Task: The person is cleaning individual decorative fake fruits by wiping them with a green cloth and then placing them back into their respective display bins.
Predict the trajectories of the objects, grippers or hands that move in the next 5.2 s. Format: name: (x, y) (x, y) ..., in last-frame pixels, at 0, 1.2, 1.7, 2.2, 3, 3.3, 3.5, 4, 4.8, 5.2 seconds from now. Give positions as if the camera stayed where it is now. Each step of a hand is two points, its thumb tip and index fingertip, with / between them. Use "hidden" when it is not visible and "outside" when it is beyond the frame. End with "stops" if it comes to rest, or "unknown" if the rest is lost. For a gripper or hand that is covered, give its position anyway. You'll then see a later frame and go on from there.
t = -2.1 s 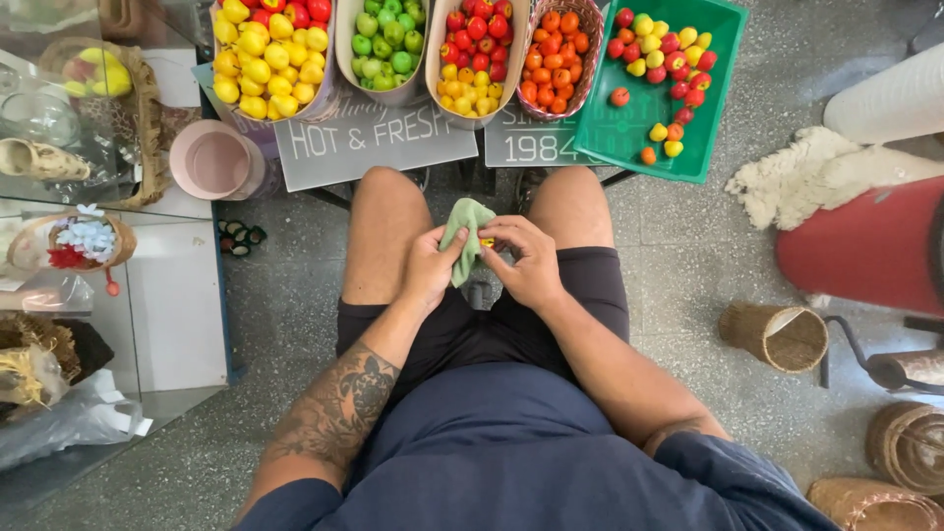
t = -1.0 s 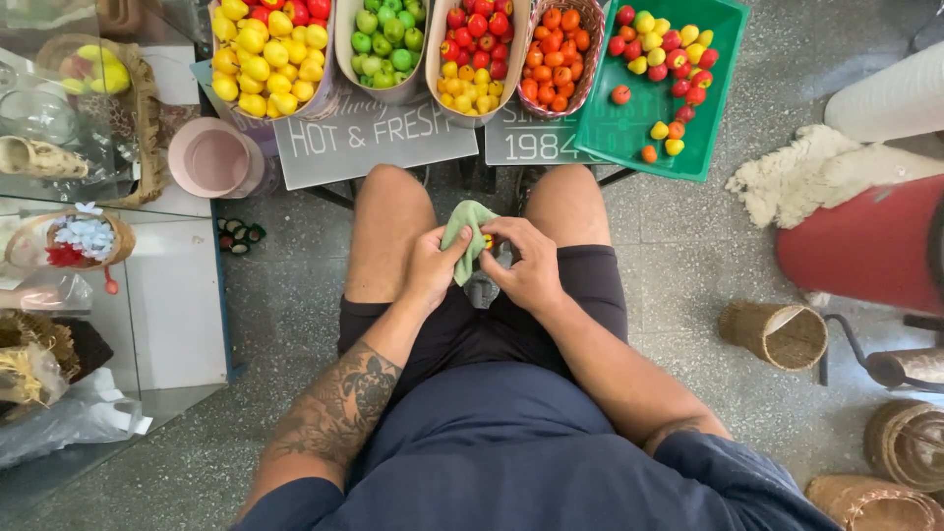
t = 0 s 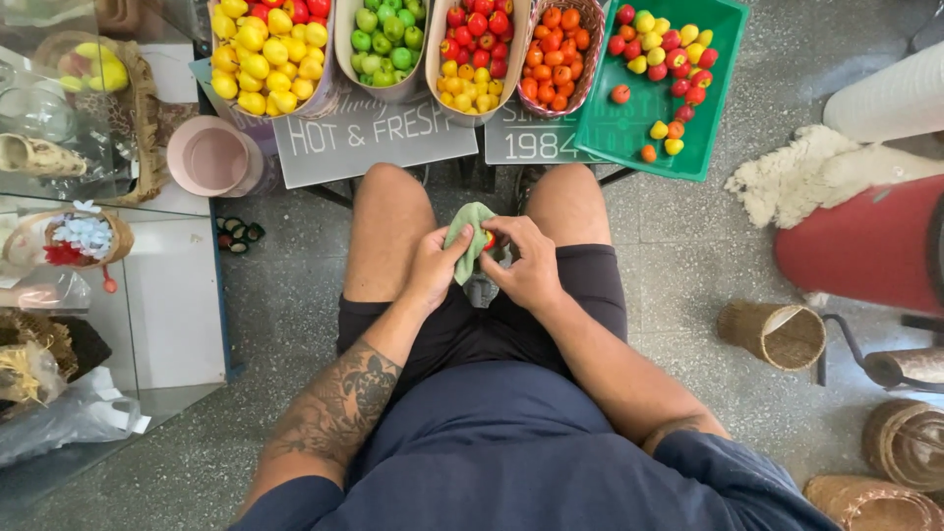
green cloth: (468, 236) (469, 238) (470, 236) (465, 232) (462, 231) (471, 232) (465, 230) (463, 225) (457, 219) (473, 236)
small red fake apple with yellow end: (488, 239) (491, 239) (492, 239) (490, 238) (489, 236) (487, 236) (485, 236) (487, 237) (474, 223) (494, 184)
left hand: (473, 223)/(478, 234) (480, 227)/(481, 235) (478, 229)/(478, 236) (476, 228)/(471, 230) (472, 232)/(464, 226) (481, 236)/(475, 230) (477, 232)/(468, 227) (481, 240)/(469, 231) (458, 213)/(464, 226) (472, 221)/(475, 227)
right hand: (484, 251)/(485, 223) (488, 253)/(485, 228) (489, 254)/(484, 230) (489, 249)/(484, 229) (484, 249)/(487, 227) (480, 255)/(488, 248) (478, 253)/(488, 247) (481, 247)/(486, 224) (464, 234)/(476, 215) (486, 196)/(501, 178)

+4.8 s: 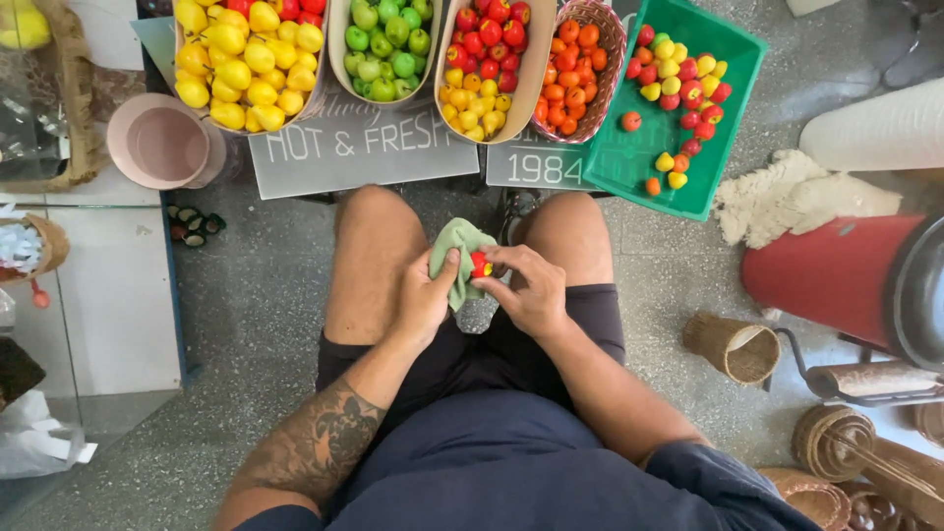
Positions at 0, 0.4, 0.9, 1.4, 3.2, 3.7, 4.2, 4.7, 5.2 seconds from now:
green cloth: (459, 254) (474, 271) (475, 273) (467, 274) (479, 274) (476, 278) (485, 278) (500, 284) (499, 283)
small red fake apple with yellow end: (481, 265) (503, 218) (506, 217) (522, 218) hidden hidden hidden hidden hidden
small dark red fake apple: (690, 148) (690, 148) (690, 148) (690, 148) (690, 148) (690, 148) (690, 148) (639, 164) (580, 182)
left hand: (461, 247)/(466, 262) (475, 256)/(475, 259) (480, 260)/(477, 261) (475, 269)/(466, 259) (478, 269)/(477, 264) (478, 268)/(474, 264) (481, 273)/(482, 268) (494, 279)/(498, 275) (493, 275)/(497, 266)
right hand: (469, 277)/(484, 257) (493, 231)/(511, 213) (497, 228)/(515, 209) (513, 227)/(531, 209) unknown

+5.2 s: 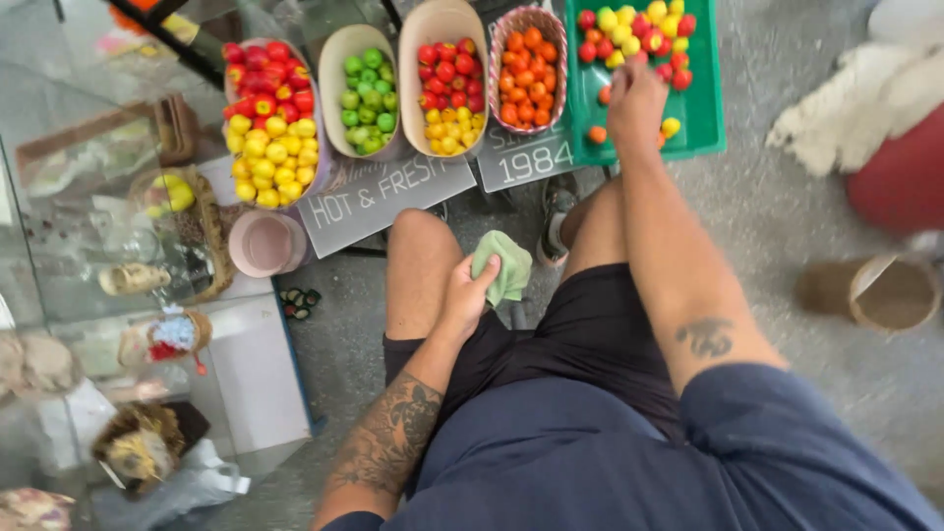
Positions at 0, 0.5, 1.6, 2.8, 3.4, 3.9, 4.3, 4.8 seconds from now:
green cloth: (503, 267) (452, 253) (424, 264) (442, 279) (441, 281) (446, 285) (451, 282) (458, 272)
small dark red fake apple: (557, 164) (482, 211) (406, 282) (446, 304) (438, 305) (442, 306) (453, 301) (475, 291)
left hand: (493, 260)/(500, 254) (409, 247)/(435, 248) (429, 254)/(438, 257) (449, 271)/(453, 273) (439, 264)/(448, 276) (430, 263)/(452, 269) (443, 273)/(450, 274) (449, 270)/(455, 272)
right hand: (619, 83)/(614, 80) (487, 195)/(490, 191) (429, 277)/(425, 268) (450, 301)/(448, 279) (449, 302)/(444, 283) (453, 300)/(444, 282) (462, 301)/(449, 284) (476, 291)/(461, 276)

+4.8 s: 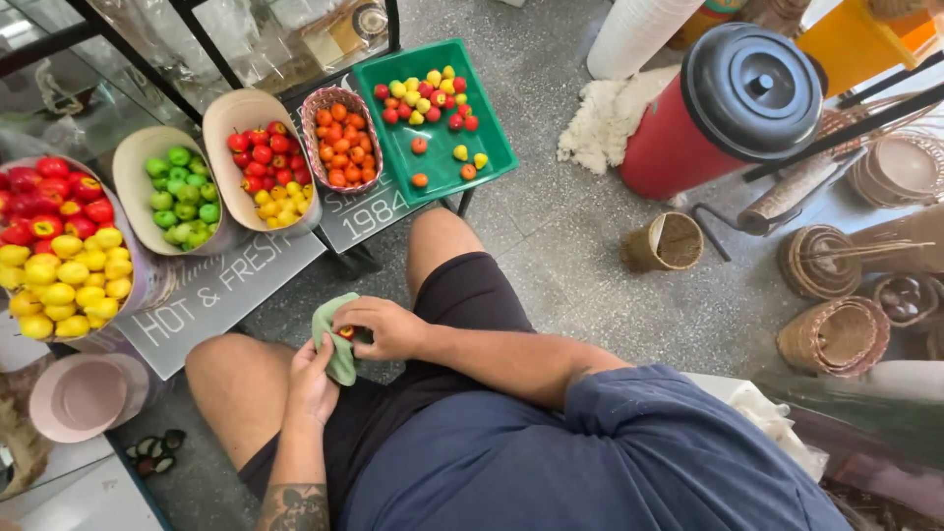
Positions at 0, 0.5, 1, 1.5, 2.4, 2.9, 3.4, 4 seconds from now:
green cloth: (335, 333) (334, 339) (329, 346) (323, 346) (313, 356) (298, 343) (297, 367) (269, 379)
small dark red fake apple: (347, 330) (344, 331) (337, 338) (333, 336) (320, 344) (309, 332) (294, 359) hidden
left hand: (324, 334)/(332, 334) (330, 335)/(335, 336) (339, 333)/(332, 333) (326, 333)/(327, 334) (311, 337)/(316, 339) (305, 334)/(296, 336) (294, 355)/(296, 355) (261, 383)/(262, 378)
right hand: (354, 339)/(334, 328) (346, 343)/(328, 323) (340, 350)/(324, 336) (340, 345)/(324, 329) (326, 352)/(306, 336) (324, 342)/(302, 333) (301, 364)/(271, 352) (250, 223)/(246, 210)

